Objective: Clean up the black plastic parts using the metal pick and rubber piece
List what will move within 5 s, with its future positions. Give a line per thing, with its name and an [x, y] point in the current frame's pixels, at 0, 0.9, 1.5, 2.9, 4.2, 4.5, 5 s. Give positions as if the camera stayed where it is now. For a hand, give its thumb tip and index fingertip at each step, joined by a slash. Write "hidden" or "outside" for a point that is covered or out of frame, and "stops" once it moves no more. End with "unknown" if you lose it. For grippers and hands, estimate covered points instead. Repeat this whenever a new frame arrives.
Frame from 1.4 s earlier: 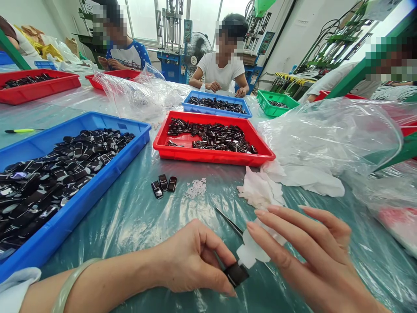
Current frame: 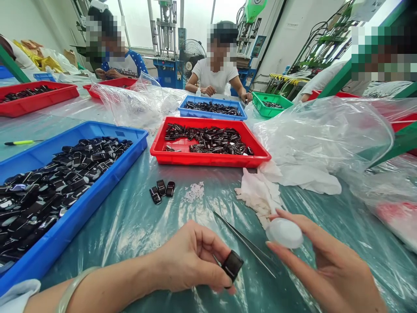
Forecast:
translucent squeeze bottle: [284, 233] [320, 220] stops
black plastic part: [232, 264] [227, 252] [224, 251] [220, 250] [217, 245] stops
left hand: [239, 291]/[239, 271] [233, 269]/[229, 256] [230, 265]/[228, 255] [223, 260]/[228, 256] [225, 239]/[218, 249] [225, 233]/[217, 247] [224, 236]/[215, 246]
right hand: [274, 238]/[276, 212] [302, 223]/[303, 214] [241, 197]/[239, 200] [238, 254]/[219, 252] [217, 204]/[212, 205] [196, 196]/[196, 188] [195, 196]/[194, 188]

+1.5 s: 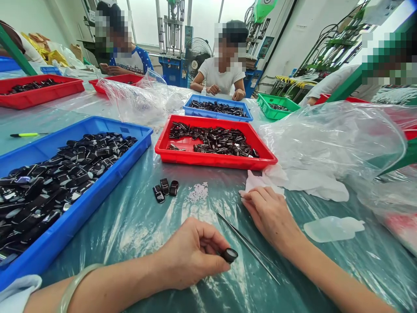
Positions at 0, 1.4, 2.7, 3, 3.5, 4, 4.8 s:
black plastic part: [229, 255] [224, 254] [222, 249] [223, 248] [223, 249] [224, 250] [226, 249]
left hand: [235, 271]/[233, 260] [228, 264]/[232, 260] [231, 243]/[222, 252] [232, 237]/[222, 251] [231, 239]/[220, 250] [233, 241]/[223, 249] [232, 255]/[231, 253]
right hand: [247, 200]/[244, 203] [244, 259]/[226, 256] [222, 206]/[217, 207] [200, 197]/[200, 189] [199, 196]/[198, 188] [221, 206]/[217, 211] [232, 233]/[231, 245]

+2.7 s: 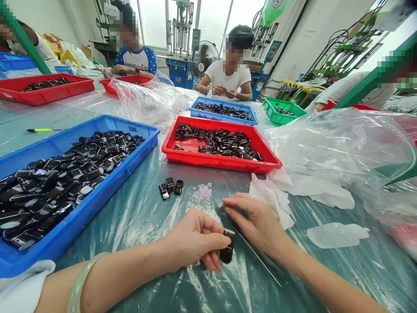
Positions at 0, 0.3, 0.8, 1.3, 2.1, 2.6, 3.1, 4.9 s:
black plastic part: [227, 247] [228, 246] [227, 247] [229, 248] [230, 247] [228, 245] [226, 246] [119, 144]
left hand: [235, 242]/[227, 251] [237, 236]/[226, 249] [235, 238]/[224, 248] [237, 240]/[227, 248] [236, 253]/[235, 252] [241, 248]/[234, 251] [239, 248]/[232, 252] [121, 145]/[121, 143]
right hand: [226, 206]/[221, 207] [204, 197]/[205, 189] [203, 196]/[203, 188] [226, 207]/[222, 211] [237, 232]/[235, 244] [235, 244]/[229, 237] [235, 245]/[223, 238] [238, 234]/[235, 236]

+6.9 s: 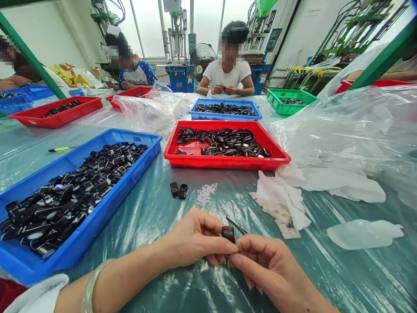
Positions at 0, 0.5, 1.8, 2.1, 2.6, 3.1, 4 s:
translucent squeeze bottle: [363, 234] [363, 234] [269, 251] [266, 251] [270, 258] [275, 265] [271, 266]
black plastic part: [228, 238] [228, 239] [239, 277] [239, 279] [240, 281] [241, 285] [241, 285]
left hand: [243, 248]/[236, 252] [247, 256]/[237, 255] [250, 304]/[244, 304] [248, 304]/[241, 306] [248, 307]/[242, 307] outside/[246, 311] [251, 312]/[239, 309]

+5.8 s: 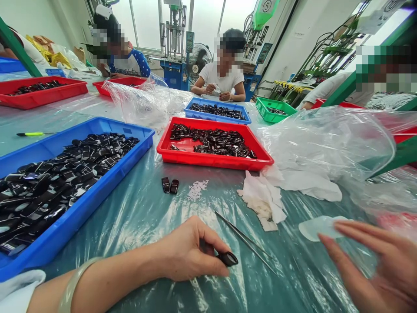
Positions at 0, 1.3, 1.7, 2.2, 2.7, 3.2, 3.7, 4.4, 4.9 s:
black plastic part: [227, 258] [223, 245] [221, 241] [218, 242] [217, 241] [217, 239] [215, 235] [217, 238] [217, 241]
small white wiping piece: hidden [233, 222] [223, 234] [219, 235] [218, 235] hidden hidden hidden hidden
left hand: [235, 281]/[234, 266] [227, 258]/[228, 260] [226, 253]/[227, 259] [223, 255]/[221, 263] [222, 251]/[215, 258] [224, 251]/[211, 255] [221, 249]/[210, 252] [219, 251]/[213, 255] [218, 252]/[214, 258]
right hand: [310, 235]/[314, 229] [234, 221]/[228, 220] [230, 240]/[221, 237] [230, 242]/[213, 237] [223, 242]/[210, 243] [222, 225]/[214, 233] [214, 203]/[210, 212] [220, 230]/[219, 239] [222, 237]/[219, 242]

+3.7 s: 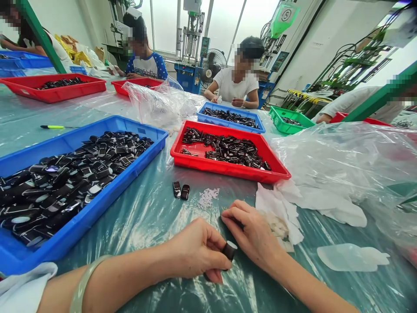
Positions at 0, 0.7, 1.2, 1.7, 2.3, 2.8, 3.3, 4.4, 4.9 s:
black plastic part: [229, 251] [230, 254] [231, 258] [230, 253] [230, 255] [229, 254] [228, 255] [172, 161] hidden
left hand: [236, 267]/[224, 270] [233, 269]/[227, 273] [232, 271]/[227, 276] [232, 268]/[232, 274] [230, 268]/[230, 276] [230, 266]/[229, 274] [231, 267]/[228, 275] [180, 160]/[180, 169] [166, 156]/[159, 146]
right hand: [228, 215]/[223, 224] [235, 246]/[233, 255] [237, 254]/[235, 260] [238, 256]/[229, 249] [238, 258]/[232, 251] [238, 256]/[229, 251] [240, 260]/[229, 255] unknown

